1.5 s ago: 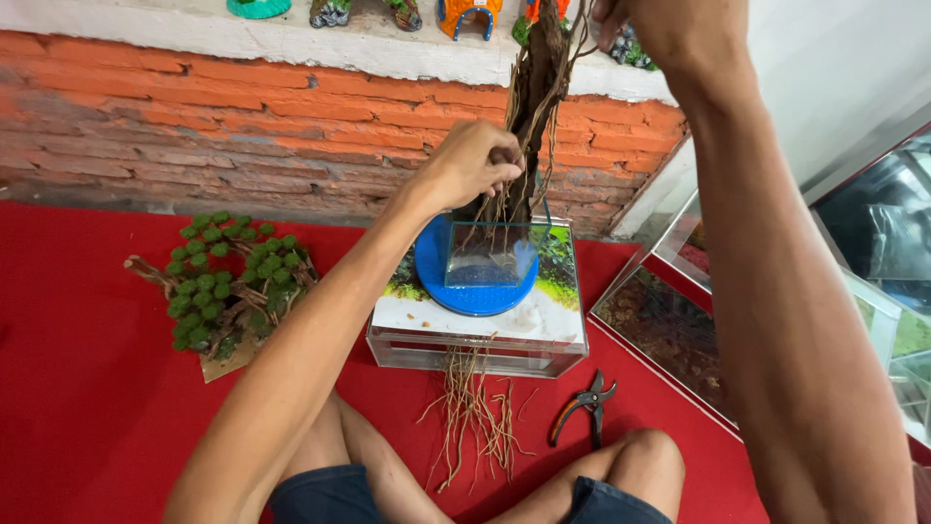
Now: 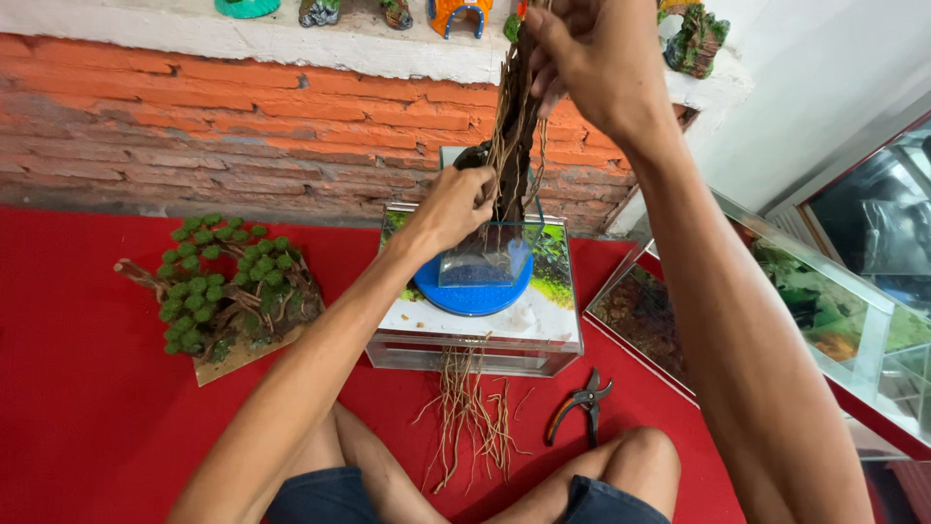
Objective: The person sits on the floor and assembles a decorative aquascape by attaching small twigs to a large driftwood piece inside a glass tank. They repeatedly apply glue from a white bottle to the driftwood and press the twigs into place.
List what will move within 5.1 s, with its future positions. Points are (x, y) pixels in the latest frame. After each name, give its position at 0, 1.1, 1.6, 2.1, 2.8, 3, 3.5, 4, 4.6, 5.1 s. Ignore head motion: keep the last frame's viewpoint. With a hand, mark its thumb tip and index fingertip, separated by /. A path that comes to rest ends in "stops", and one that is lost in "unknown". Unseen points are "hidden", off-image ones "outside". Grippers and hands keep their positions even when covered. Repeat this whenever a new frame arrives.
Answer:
white glue bottle: (524, 317) (524, 317) (524, 317) (524, 317) (522, 313) (521, 313) (540, 245) (578, 109) (588, 95) (592, 71)
thin tan twig: (509, 116) (522, 143) (527, 143) (529, 143) (531, 139) stops
left hand: (489, 206)/(499, 202) (525, 146)/(524, 127) (526, 133)/(529, 128) (533, 126)/(534, 134) (530, 127)/(533, 130) stops
right hand: (524, 10)/(537, 45) (518, 104)/(528, 137) (527, 104)/(530, 124) (550, 129)/(550, 155) (529, 312)/(544, 285) (516, 326)/(529, 304) (528, 262)/(535, 246) (561, 115)/(574, 111) (580, 95)/(593, 89) (566, 79)/(595, 74)

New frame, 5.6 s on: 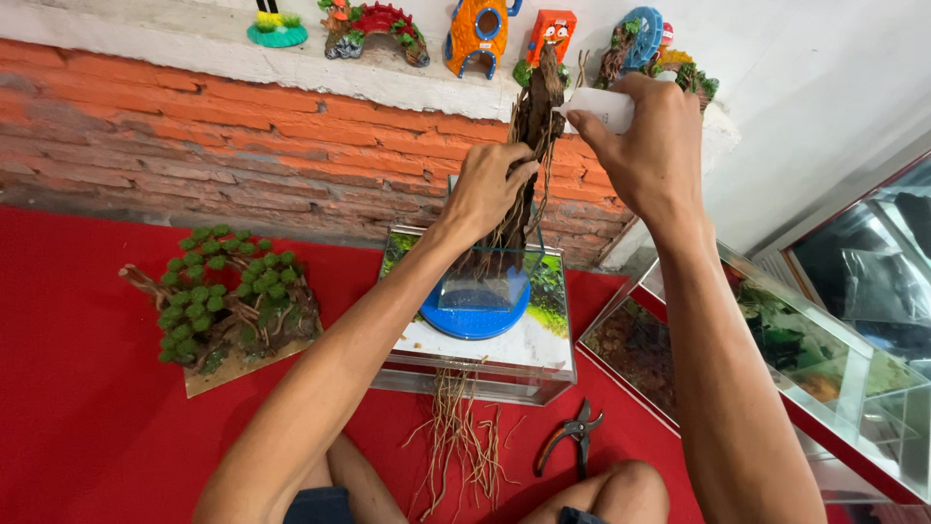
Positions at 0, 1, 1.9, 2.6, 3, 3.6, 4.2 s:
white glue bottle: (599, 111) (593, 98) (590, 95) (588, 98) (607, 107) (596, 170) (577, 180)
right hand: (573, 113)/(599, 113) (567, 98)/(602, 103) (563, 96)/(602, 105) (566, 101)/(601, 105) (585, 100)/(596, 110) (578, 169)/(596, 153) (560, 180)/(579, 164)

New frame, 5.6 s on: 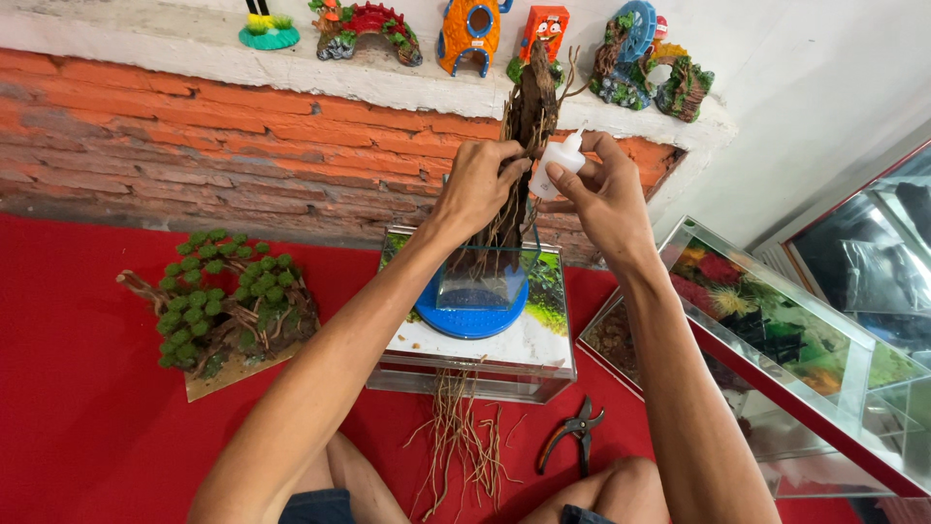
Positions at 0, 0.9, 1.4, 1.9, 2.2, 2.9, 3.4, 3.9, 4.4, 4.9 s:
white glue bottle: (557, 167) (556, 168) (556, 168) (556, 169) (556, 171) (554, 193) (528, 308) (514, 339) stops
thin tan twig: (529, 167) (528, 168) (528, 168) (529, 170) (527, 171) (511, 189) stops
left hand: (527, 159)/(533, 163) (523, 161)/(529, 166) (526, 163)/(532, 166) (526, 168)/(528, 162) (522, 169)/(525, 164) (517, 183)/(515, 171) (482, 341)/(490, 352) (439, 500)/(437, 503) (436, 504)/(435, 508) (440, 500)/(437, 499)
right hand: (548, 165)/(559, 151) (546, 165)/(558, 152) (547, 167)/(557, 151) (548, 169)/(558, 153) (548, 169)/(558, 155) (544, 195)/(557, 178) (518, 321)/(532, 303) (508, 343)/(523, 336) (507, 347)/(521, 337) (517, 367)/(537, 357)

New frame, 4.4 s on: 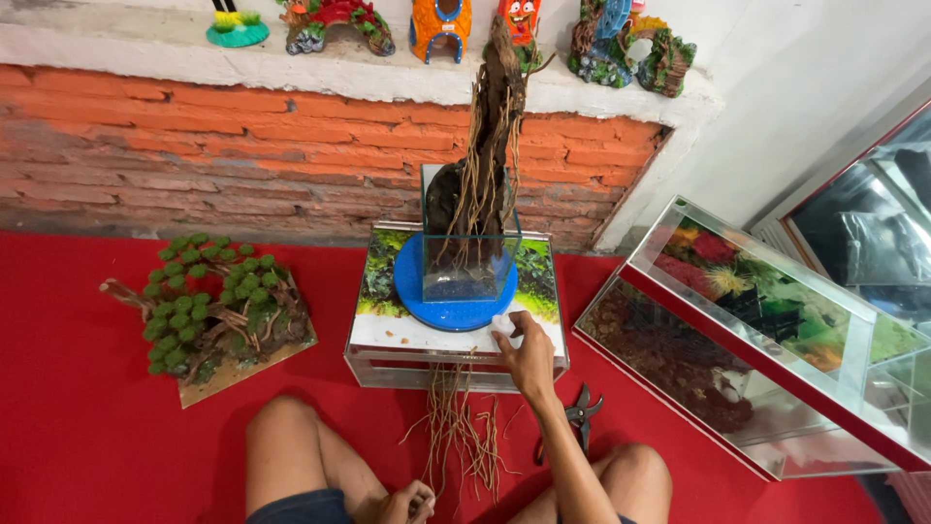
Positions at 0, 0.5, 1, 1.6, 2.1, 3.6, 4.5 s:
left hand: (433, 496)/(432, 500) (437, 491)/(435, 491) (437, 446)/(435, 436) (428, 438)/(423, 431) (461, 435)/(463, 440) (454, 444)/(456, 441) (473, 418)/(475, 420)
right hand: (495, 334)/(509, 324) (505, 354)/(525, 342) (477, 436)/(479, 428) (475, 436)/(471, 433) (467, 439)/(465, 437) (493, 423)/(490, 422) (464, 442)/(470, 455)

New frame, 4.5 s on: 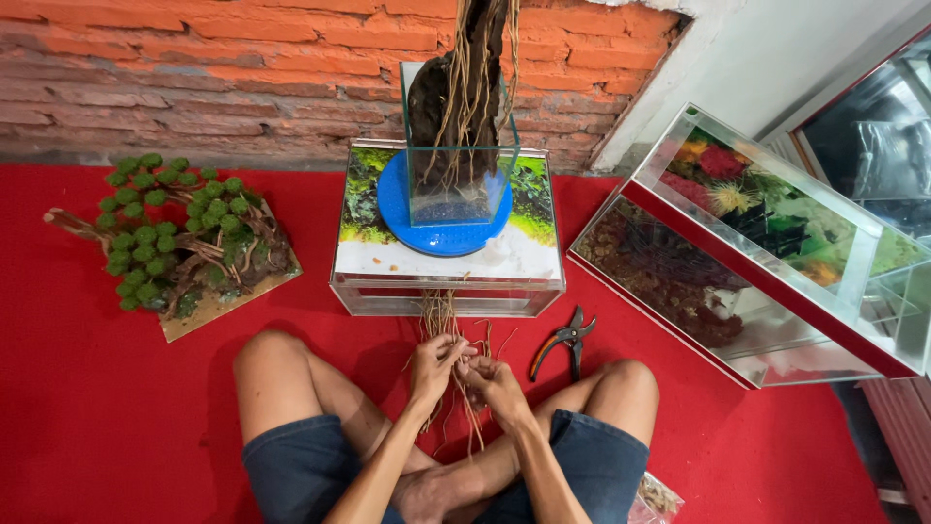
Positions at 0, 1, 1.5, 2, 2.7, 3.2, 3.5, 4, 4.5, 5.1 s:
thin curved tan twig: (468, 390) (469, 372) (459, 360) (472, 350) (477, 238) (404, 1) (340, 2) (400, 37) (400, 63) (409, 89)
left hand: (467, 343)/(468, 344) (435, 348)/(447, 357) (459, 360)/(466, 372) (473, 366)/(470, 370) (433, 375)/(445, 380) (423, 340)/(436, 338) (405, 153)/(394, 127) (408, 92)/(409, 81) (405, 91)/(405, 92) (410, 106)/(406, 94)
right hand: (458, 367)/(464, 378) (481, 346)/(479, 351) (480, 341)/(471, 339) (486, 328)/(488, 336) (484, 188)/(478, 203) outside outside outside outside/(408, 5) (407, 40)/(412, 51)

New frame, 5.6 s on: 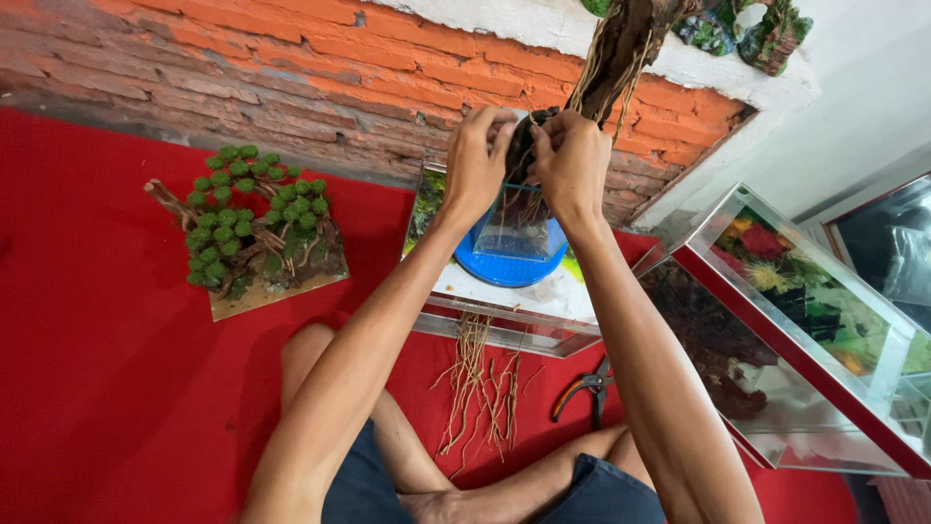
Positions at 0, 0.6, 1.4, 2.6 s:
thin curved tan twig: (524, 128) (531, 126) (538, 163) (494, 381)
left hand: (511, 124)/(517, 118) (534, 106)/(530, 117) (540, 116)/(535, 121) (478, 372)/(482, 377)
right hand: (534, 128)/(534, 141) (543, 136)/(534, 140) (569, 182)/(562, 197) (510, 365)/(503, 363)

